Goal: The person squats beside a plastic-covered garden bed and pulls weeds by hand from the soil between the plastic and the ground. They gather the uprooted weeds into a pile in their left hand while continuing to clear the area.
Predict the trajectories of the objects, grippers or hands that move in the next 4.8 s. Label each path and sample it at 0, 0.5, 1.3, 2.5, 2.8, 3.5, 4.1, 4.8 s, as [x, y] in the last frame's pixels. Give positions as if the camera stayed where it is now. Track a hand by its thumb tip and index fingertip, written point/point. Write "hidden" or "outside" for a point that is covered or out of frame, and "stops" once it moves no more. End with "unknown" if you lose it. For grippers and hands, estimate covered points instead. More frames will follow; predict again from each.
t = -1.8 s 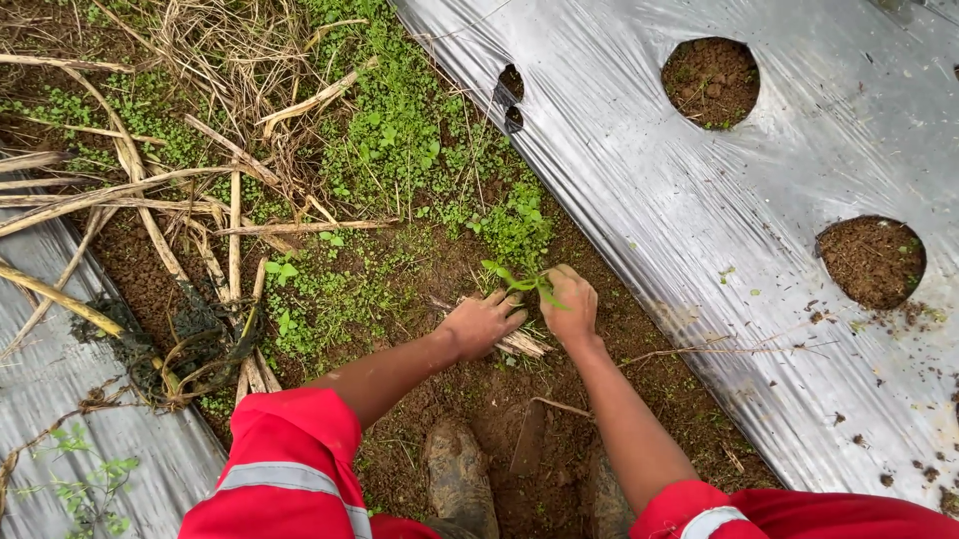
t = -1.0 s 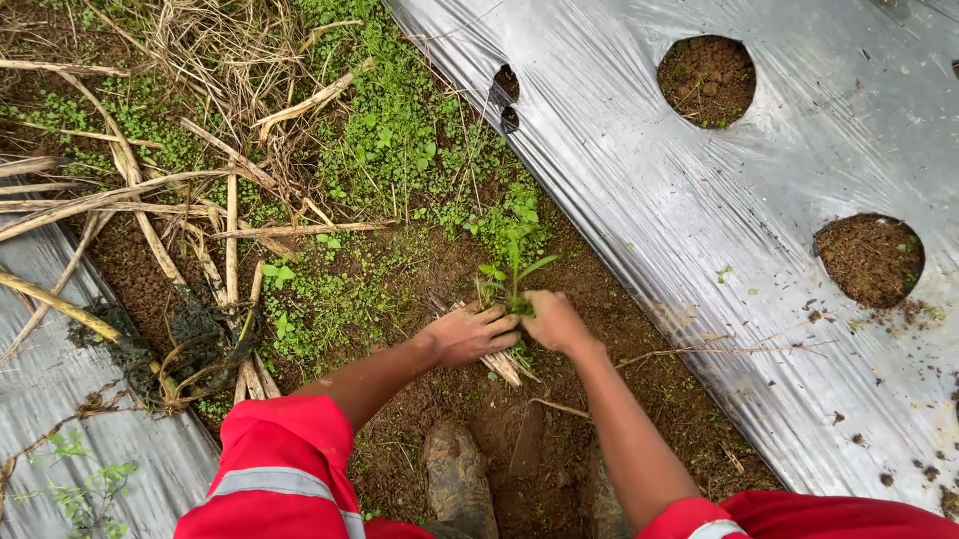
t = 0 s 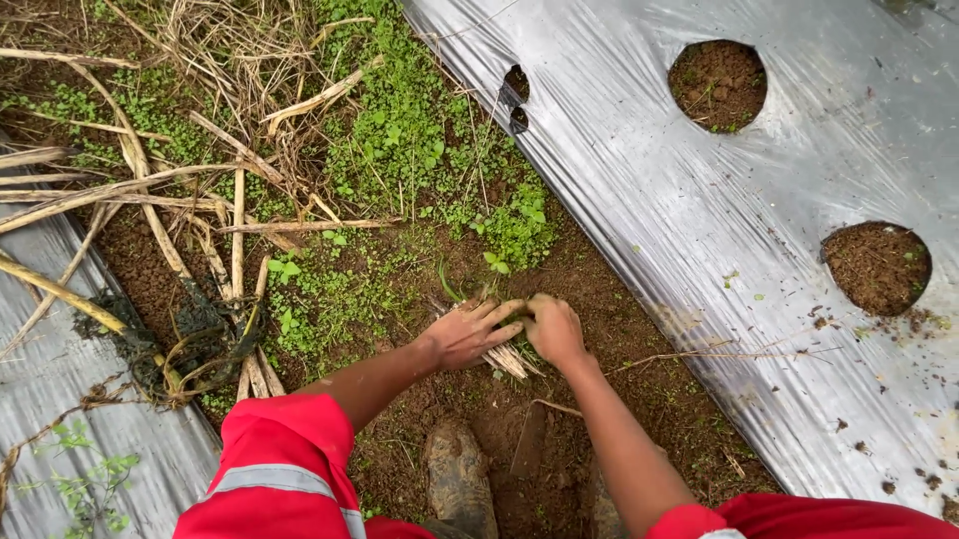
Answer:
bundle of dry stalks and green weeds: [501, 347] [502, 346] [503, 328] stops
left hand: [481, 360]/[520, 327] [475, 355]/[511, 326] [479, 333]/[508, 306] stops
right hand: [521, 322]/[523, 320] [533, 270]/[542, 253] [545, 261]/[543, 254] [551, 254]/[557, 227] [534, 290]/[526, 285] [542, 260]/[546, 242] [528, 305]/[521, 282] [526, 268]/[524, 256]

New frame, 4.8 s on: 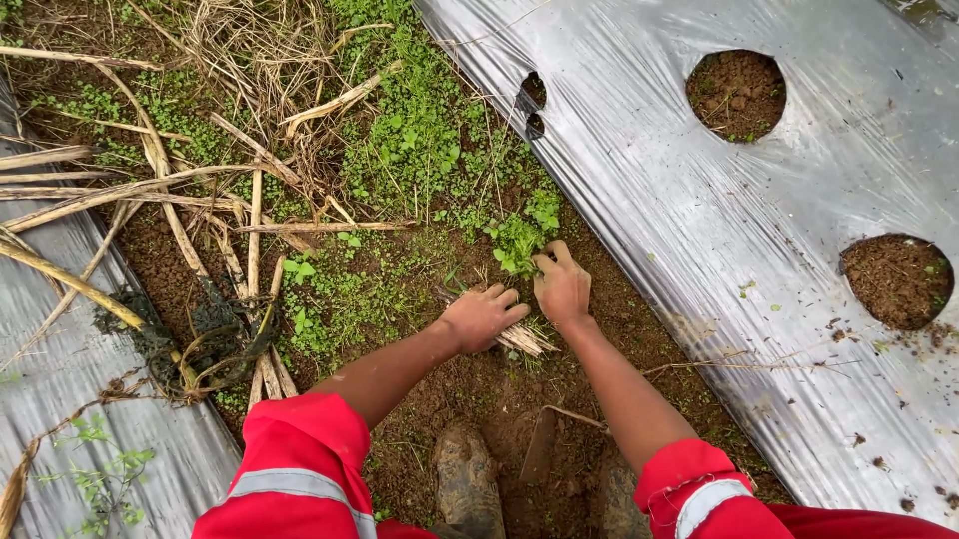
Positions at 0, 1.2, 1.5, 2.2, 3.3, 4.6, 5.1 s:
right hand: [537, 274]/[535, 262] [508, 275]/[513, 246] [525, 291]/[526, 288] [516, 277]/[512, 266] [555, 315]/[561, 296] [550, 285]/[552, 276] [545, 257]/[538, 248]

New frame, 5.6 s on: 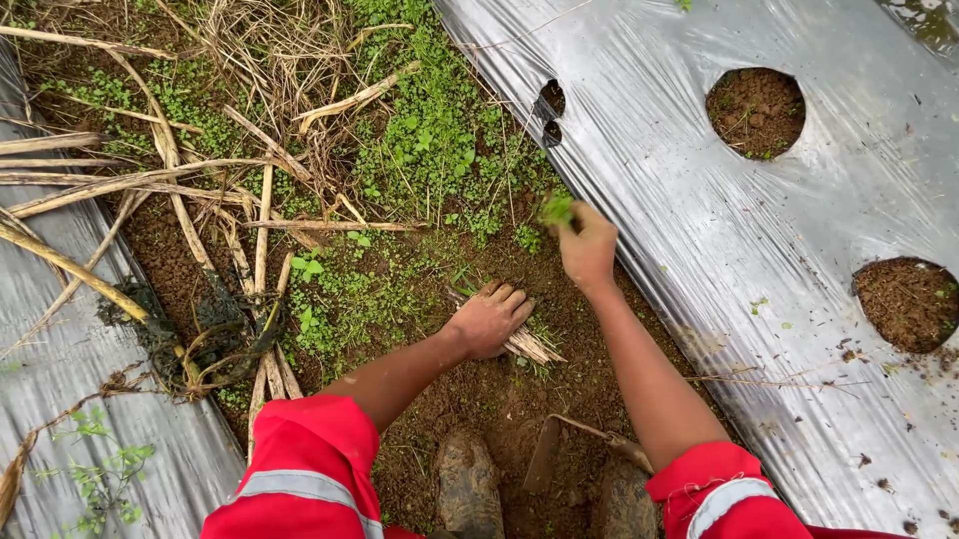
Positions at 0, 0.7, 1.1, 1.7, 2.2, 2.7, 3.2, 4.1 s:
right hand: [550, 220]/[550, 215] [542, 299]/[539, 281] [528, 258]/[526, 245] [546, 308]/[548, 289] [541, 263]/[543, 234] [545, 277]/[552, 270] [545, 281]/[546, 275] [544, 248]/[555, 213]

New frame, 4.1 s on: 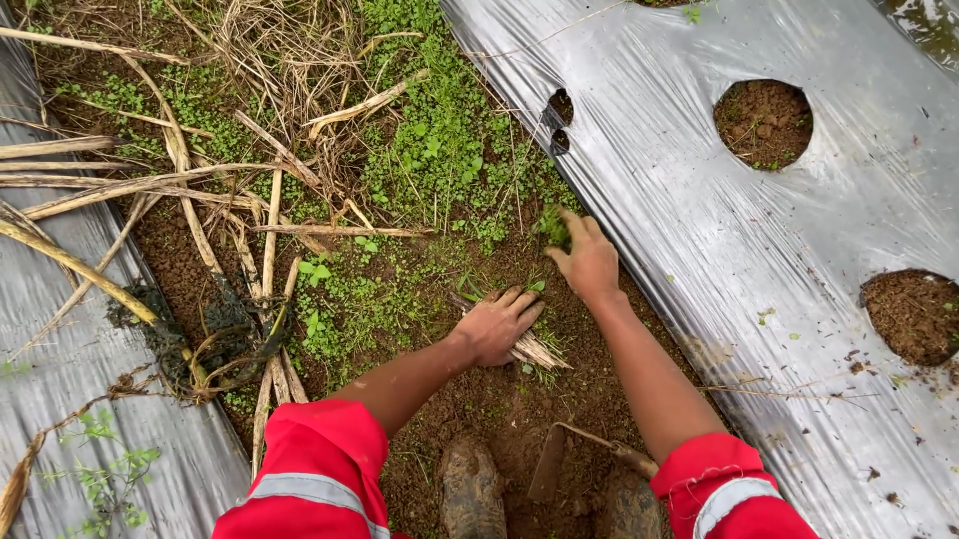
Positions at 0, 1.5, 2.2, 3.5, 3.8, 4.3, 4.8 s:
left hand: [509, 362]/[537, 310] [511, 359]/[548, 306] [517, 362]/[553, 303] [522, 364]/[554, 299] [513, 361]/[542, 303] [505, 351]/[525, 311] [503, 364]/[534, 320]
right hand: [549, 252]/[560, 217] [566, 254]/[555, 240] [577, 211]/[574, 209] [546, 312]/[543, 305] [565, 316]/[550, 308] [543, 239]/[549, 223] [549, 272]/[545, 270]

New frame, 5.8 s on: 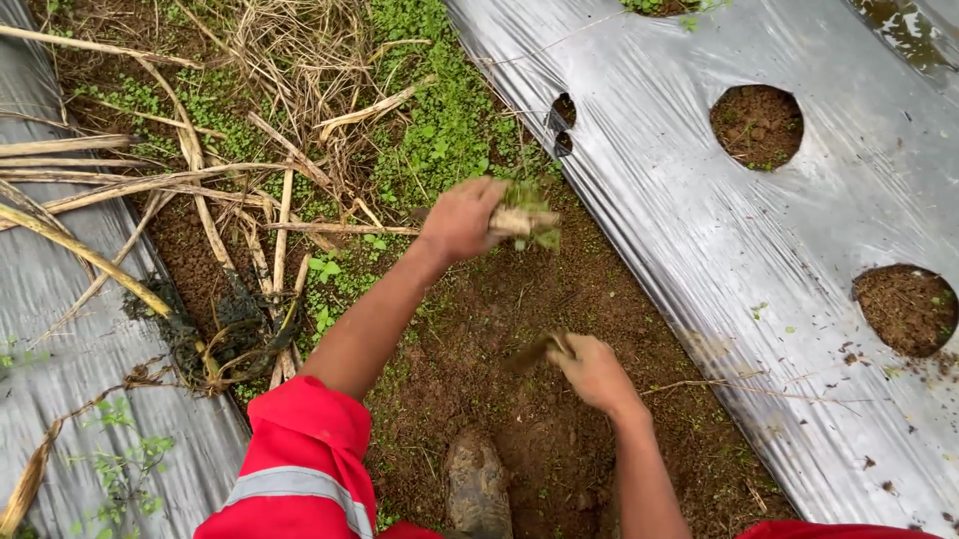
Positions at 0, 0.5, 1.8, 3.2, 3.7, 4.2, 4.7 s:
bundle of dry stalks and green weeds: [512, 220] [488, 228] [454, 253] [521, 299] stops
small hand hoe with wooden handle: [551, 343] [412, 341] stops
left hand: [507, 227]/[511, 190] [473, 235]/[479, 212] [434, 264]/[445, 223] [517, 317]/[510, 279] stops
right hand: [548, 362]/[554, 374] [482, 352]/[489, 339] [544, 260]/[547, 245] [538, 264]/[532, 260] [510, 235]/[502, 227] [493, 250]/[485, 219] [500, 190]/[497, 182]

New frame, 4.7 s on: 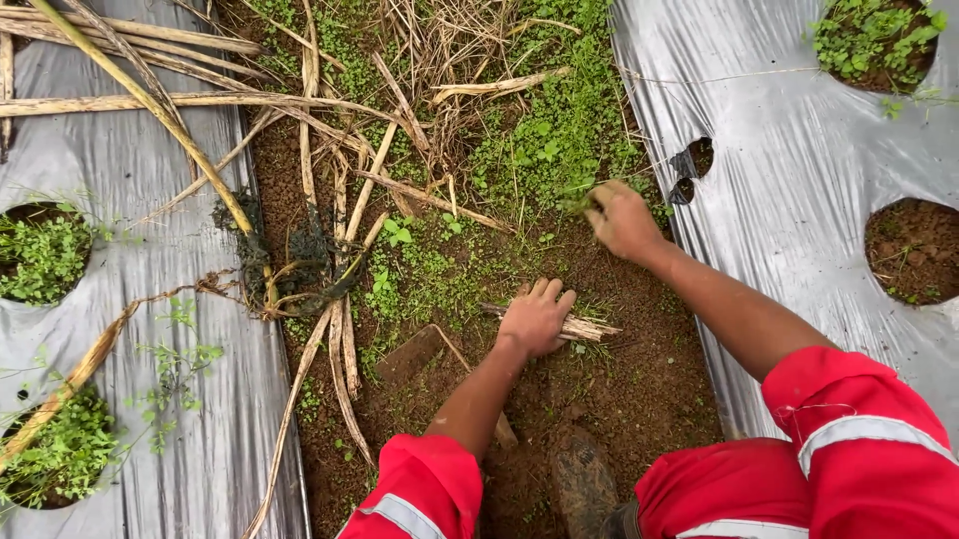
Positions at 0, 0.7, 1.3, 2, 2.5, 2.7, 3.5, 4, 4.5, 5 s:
left hand: [562, 343]/[567, 302] [563, 347]/[569, 302] [564, 346]/[569, 301] [560, 346]/[575, 290] [566, 348]/[585, 292] stops
right hand: [588, 213]/[588, 203] [539, 261]/[533, 252] [588, 201]/[582, 193] [590, 305]/[582, 300] [641, 225]/[633, 218] [624, 248]/[616, 247] [610, 291]/[602, 288] [660, 238]/[650, 231] [621, 278]/[613, 276] [599, 305]/[584, 305]

